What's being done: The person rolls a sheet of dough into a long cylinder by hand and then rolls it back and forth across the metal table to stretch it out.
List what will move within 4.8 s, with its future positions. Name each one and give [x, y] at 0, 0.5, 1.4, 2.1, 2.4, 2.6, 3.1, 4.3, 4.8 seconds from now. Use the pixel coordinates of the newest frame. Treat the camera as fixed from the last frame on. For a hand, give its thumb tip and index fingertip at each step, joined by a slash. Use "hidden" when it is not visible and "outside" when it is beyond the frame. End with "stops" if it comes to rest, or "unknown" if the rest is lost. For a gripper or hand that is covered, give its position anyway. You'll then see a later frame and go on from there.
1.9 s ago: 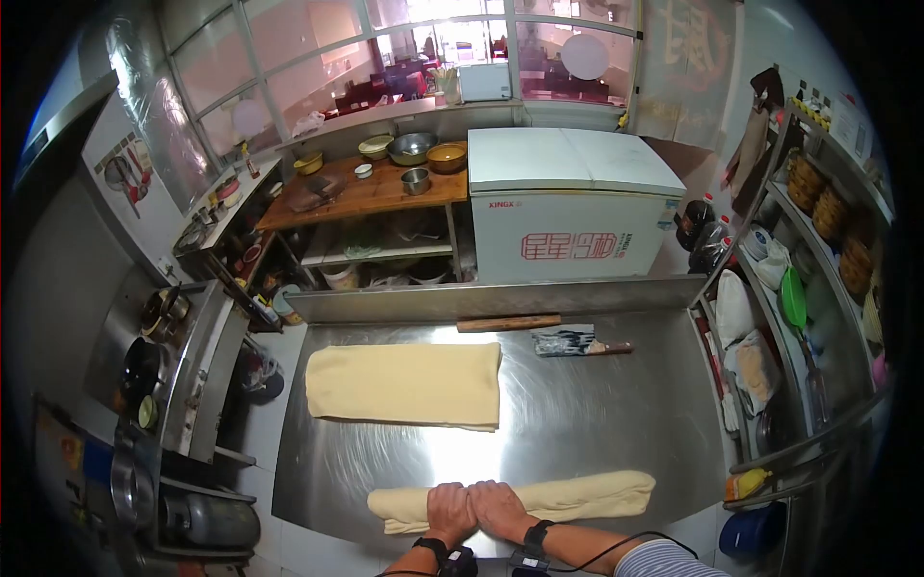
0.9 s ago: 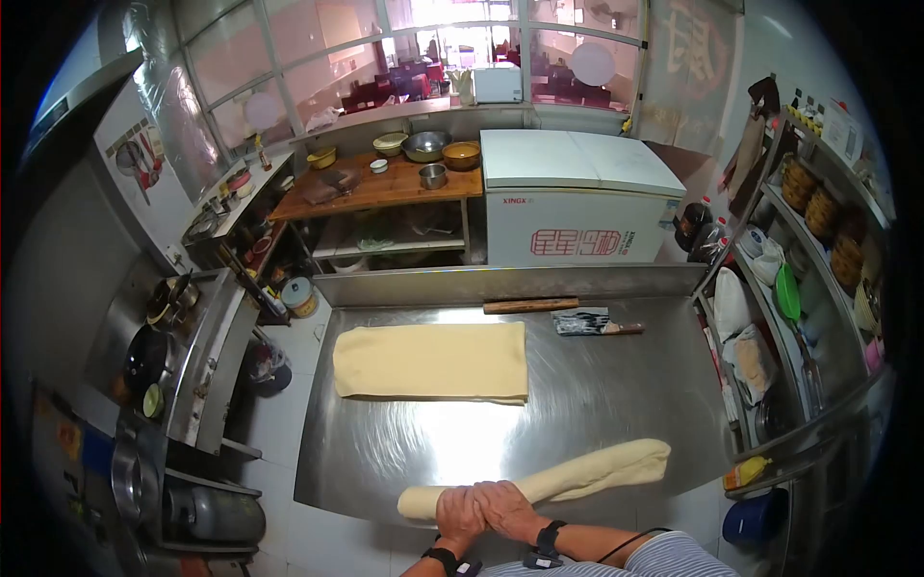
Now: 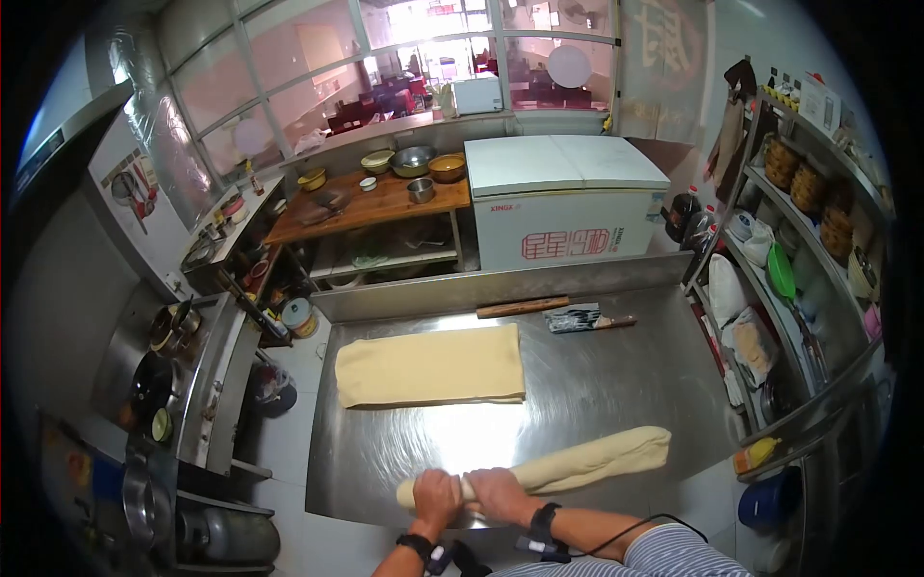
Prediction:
long rolled dough log: [540, 475] [525, 463] [528, 474] [517, 470] [516, 470] [518, 463] [526, 460] [532, 466] [537, 460]
left hand: [459, 480]/[452, 488] [452, 457]/[447, 464] [450, 488]/[442, 479] [437, 459]/[431, 462] [420, 463]/[418, 453] [419, 439]/[425, 438] [420, 422]/[422, 427] [416, 446]/[420, 453] [425, 433]/[428, 435]
right hand: [470, 498]/[472, 486] [454, 470]/[453, 463] [442, 490]/[438, 477] [439, 473]/[447, 463] [414, 482]/[416, 454] [422, 463]/[425, 442] [426, 448]/[432, 435] [419, 478]/[423, 459] [426, 450]/[426, 436]

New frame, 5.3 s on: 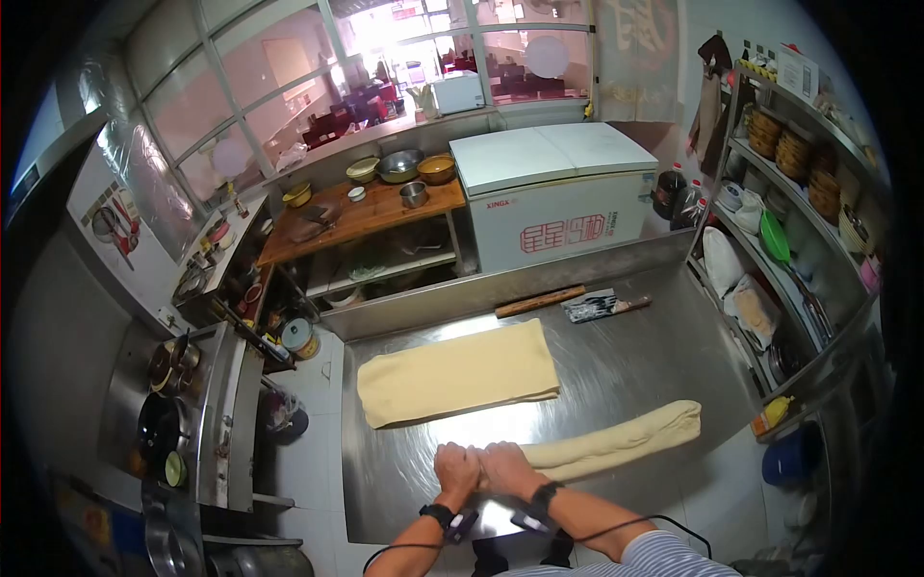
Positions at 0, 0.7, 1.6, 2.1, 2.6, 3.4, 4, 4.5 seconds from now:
left hand: [472, 449]/[469, 458] [469, 435]/[469, 441] [489, 439]/[487, 443] [527, 492]/[521, 481] [511, 438]/[506, 444] [539, 454]/[535, 459] [571, 486]/[564, 470] [558, 432]/[549, 442]
right hand: [481, 476]/[484, 460] [477, 457]/[477, 438] [494, 452]/[494, 444] [532, 504]/[529, 496] [514, 449]/[516, 443] [540, 460]/[541, 452] [567, 490]/[570, 480] [553, 440]/[554, 434]

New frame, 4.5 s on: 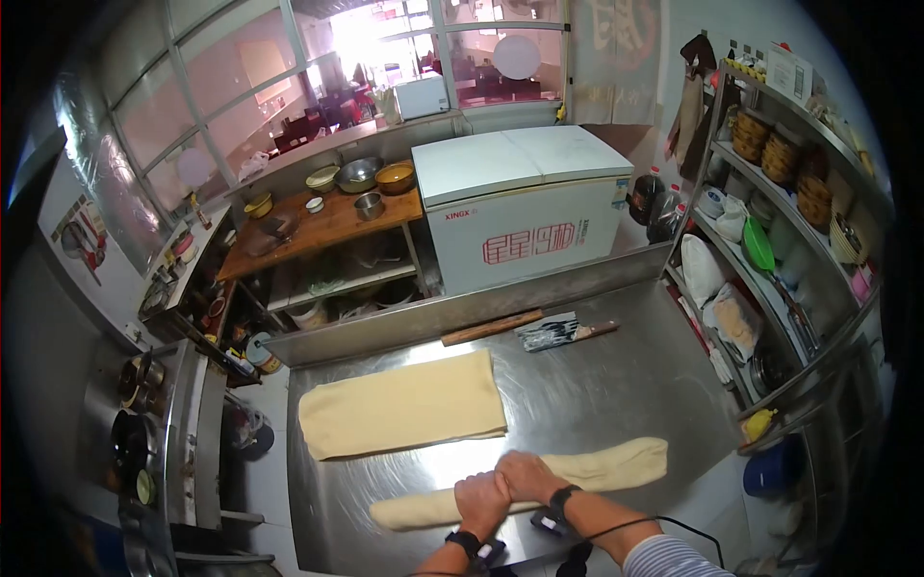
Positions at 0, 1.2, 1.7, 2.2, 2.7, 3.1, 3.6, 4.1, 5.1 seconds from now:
long rolled dough log: [531, 483] [533, 483] [536, 487] [530, 487] [534, 478] [534, 481] [545, 479] [549, 483] [553, 476]
left hand: [502, 477]/[494, 485] [530, 464]/[523, 471] [557, 467]/[550, 459] [561, 463]/[553, 463] [576, 451]/[570, 443] [586, 445]/[574, 456] [603, 445]/[600, 441] [623, 452]/[616, 455] [627, 438]/[618, 446]
right hand: [498, 482]/[501, 475] [533, 471]/[539, 464] [555, 474]/[555, 470] [571, 482]/[575, 477] [575, 459]/[576, 453] [586, 472]/[590, 455] [601, 455]/[604, 449] [624, 478]/[627, 467] [623, 460]/[628, 451]

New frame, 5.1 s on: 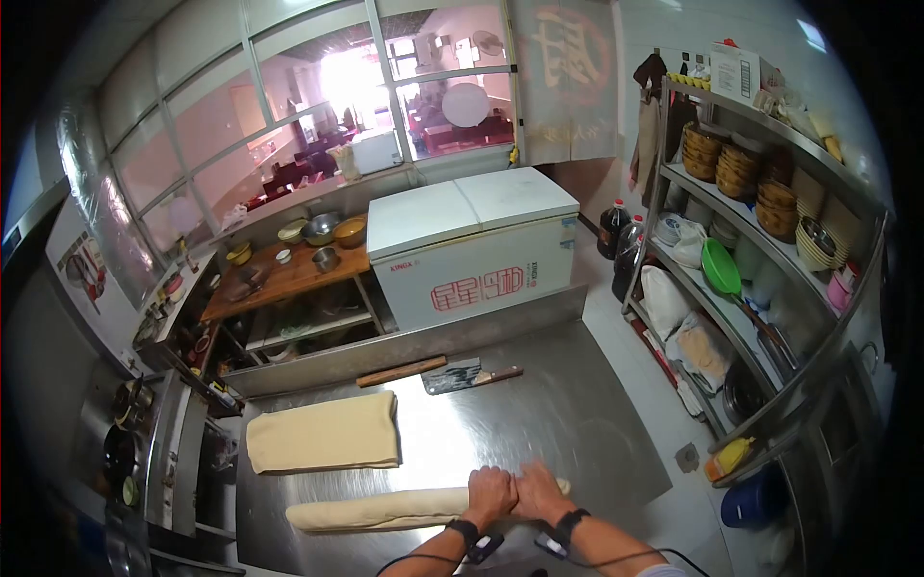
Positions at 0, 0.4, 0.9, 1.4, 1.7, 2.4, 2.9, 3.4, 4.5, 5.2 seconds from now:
long rolled dough log: [430, 506] [440, 520] [438, 498] [426, 538] [415, 544] [412, 534] [412, 530] [388, 517] [399, 518] [388, 503]
left hand: [510, 480]/[502, 487] [522, 499]/[520, 493] [516, 453]/[509, 451] [530, 546]/[522, 520] [389, 567]/[380, 532] [362, 550]/[353, 519] [355, 542]/[343, 520] [344, 516]/[342, 507] [350, 567]/[333, 535] [342, 529]/[327, 495]
right hand: [505, 501]/[515, 493] [521, 508]/[523, 501] [517, 464]/[520, 454] [530, 551]/[528, 517] [526, 555]/[519, 511] [521, 527]/[518, 491] [339, 551]/[344, 520] [325, 514]/[341, 502] [314, 556]/[323, 527] [304, 513]/[324, 497]

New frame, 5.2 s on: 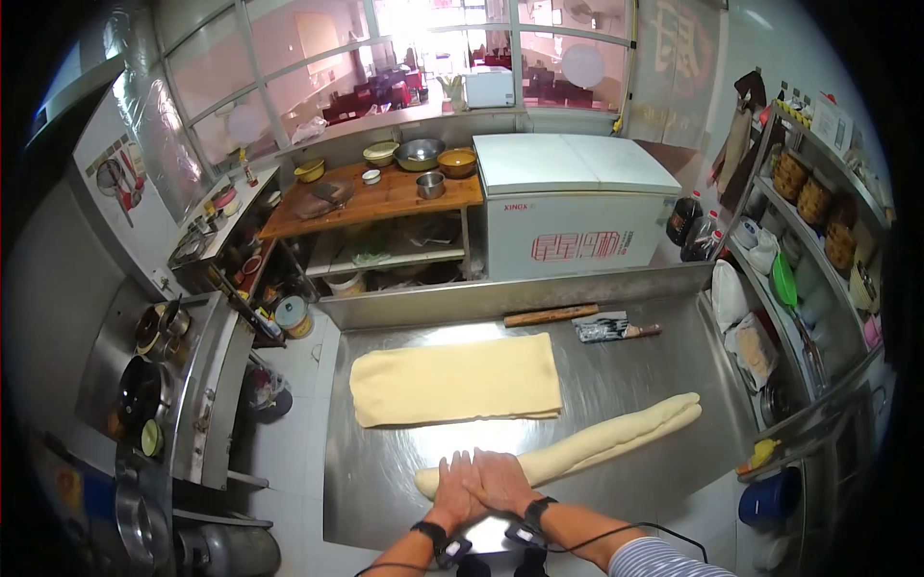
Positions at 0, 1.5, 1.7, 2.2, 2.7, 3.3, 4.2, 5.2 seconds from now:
long rolled dough log: [563, 457] [558, 469] [553, 457] [560, 482] [548, 455] [557, 486] [552, 479] [591, 471]
left hand: [493, 493]/[476, 453] [476, 504]/[455, 466] [476, 484]/[455, 450] [474, 547]/[453, 514] [462, 474]/[442, 445] [470, 550]/[444, 512] [440, 529]/[434, 491] [595, 474]/[583, 462]
right hand: [461, 479]/[477, 456] [459, 484]/[459, 461] [454, 457]/[458, 447] [464, 541]/[455, 509] [441, 460]/[448, 449] [451, 540]/[443, 506] [439, 520]/[442, 488] [595, 473]/[598, 461]

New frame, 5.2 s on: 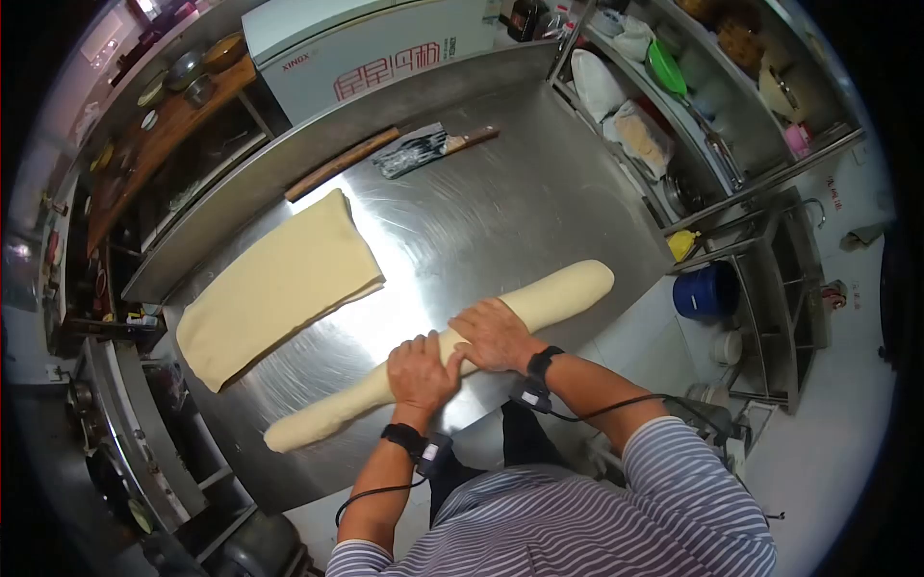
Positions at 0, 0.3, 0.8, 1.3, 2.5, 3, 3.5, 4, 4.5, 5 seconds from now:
long rolled dough log: [450, 346] [452, 348] [443, 336] [448, 372] [442, 306] [461, 312] [475, 315] [454, 278] [484, 292] [482, 275]
left hand: [456, 350]/[436, 337] [445, 345]/[429, 335] [450, 316]/[443, 321] [512, 364]/[489, 335] [486, 247]/[476, 257] [529, 268]/[508, 259] [563, 291]/[546, 260] [523, 209]/[507, 210] [569, 246]/[546, 226] [590, 237]/[565, 207]
right hand: [456, 348]/[456, 328] [452, 339]/[457, 320] [459, 321]/[456, 311] [511, 367]/[499, 331] [495, 237]/[495, 227] [525, 266]/[517, 245] [556, 281]/[550, 253] [514, 195]/[514, 188] [556, 237]/[551, 225] [562, 226]/[553, 210]

